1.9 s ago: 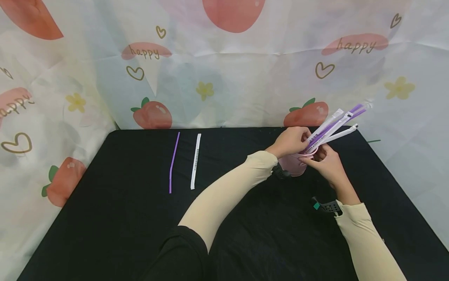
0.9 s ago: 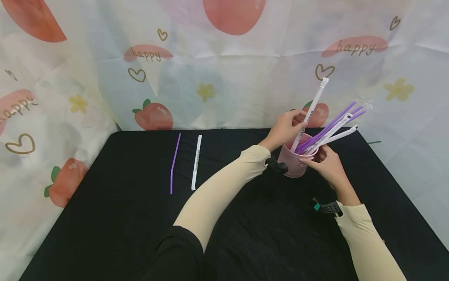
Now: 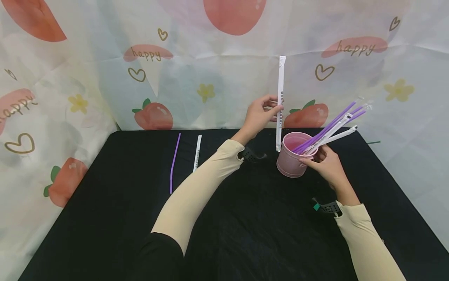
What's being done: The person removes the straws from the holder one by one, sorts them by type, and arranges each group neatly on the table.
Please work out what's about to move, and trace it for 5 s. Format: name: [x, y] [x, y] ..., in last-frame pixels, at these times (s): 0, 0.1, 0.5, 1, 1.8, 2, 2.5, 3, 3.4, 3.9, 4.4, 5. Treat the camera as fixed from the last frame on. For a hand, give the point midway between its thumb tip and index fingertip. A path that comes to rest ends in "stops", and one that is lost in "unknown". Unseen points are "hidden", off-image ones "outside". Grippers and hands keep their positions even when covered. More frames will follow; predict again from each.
white paper-wrapped straw: [281, 105] [273, 109] [248, 122] [224, 132] [204, 148] [201, 152] [200, 158] stops
left hand: [290, 105] [283, 109] [258, 120] [234, 128] [215, 143] [212, 147] [210, 152] [208, 154] [209, 155] [210, 156] [209, 154] [206, 151]

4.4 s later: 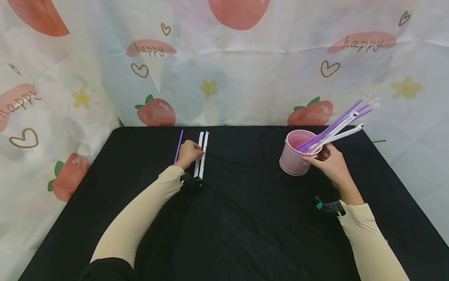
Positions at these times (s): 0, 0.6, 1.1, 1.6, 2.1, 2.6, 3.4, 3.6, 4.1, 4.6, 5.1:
left hand: [212, 151] [209, 148] [214, 139] [228, 133] [254, 127] [283, 121] [321, 133] [324, 135] [325, 140] [324, 143] [324, 138]

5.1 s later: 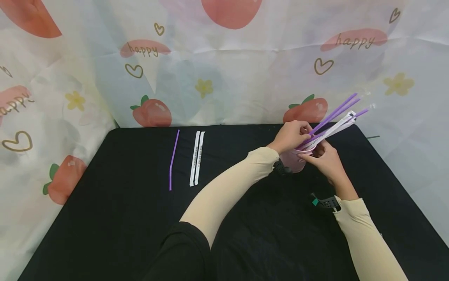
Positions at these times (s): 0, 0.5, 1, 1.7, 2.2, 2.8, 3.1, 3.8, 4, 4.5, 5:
purple straw in clear wrapper: [321, 125] [312, 107] [299, 95] [268, 92] [232, 112] [192, 129] [175, 136] [161, 150] [161, 154] [162, 157] [161, 160]
left hand: [319, 136] [314, 122] [307, 103] [279, 98] [243, 116] [204, 132] [187, 135] [173, 150] [173, 153] [175, 157] [175, 158]

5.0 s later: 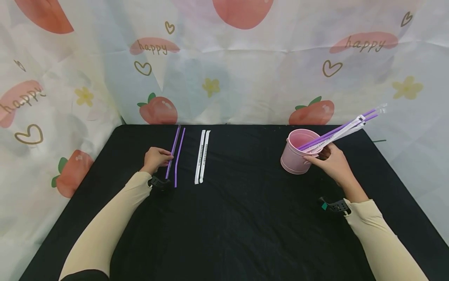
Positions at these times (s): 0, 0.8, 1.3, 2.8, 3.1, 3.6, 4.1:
left hand: [181, 156] [180, 150] [179, 142] [222, 129] [237, 125] [269, 123] [305, 130]

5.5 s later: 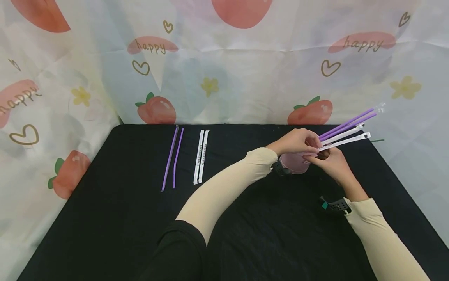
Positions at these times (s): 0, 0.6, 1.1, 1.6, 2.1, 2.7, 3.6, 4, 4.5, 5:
wide white wrapped straw with black mark: [334, 144] [328, 140] [321, 123] [307, 104] [293, 92] [260, 109] [226, 130] [218, 139] [212, 147] [210, 152]
left hand: [326, 151] [326, 148] [324, 133] [316, 108] [301, 95] [269, 107] [236, 125] [228, 133] [222, 142] [220, 146]

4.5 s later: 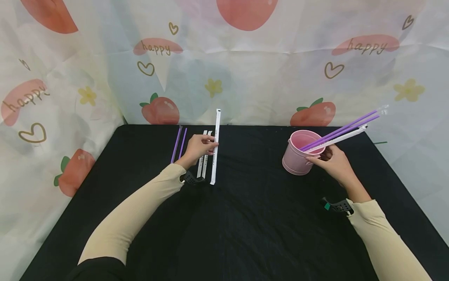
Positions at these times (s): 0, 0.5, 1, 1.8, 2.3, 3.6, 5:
wide white wrapped straw with black mark: [215, 148] [213, 152] [211, 155] stops
left hand: [226, 142] [223, 147] [221, 149] [219, 151] [221, 152] [221, 152] [226, 136]

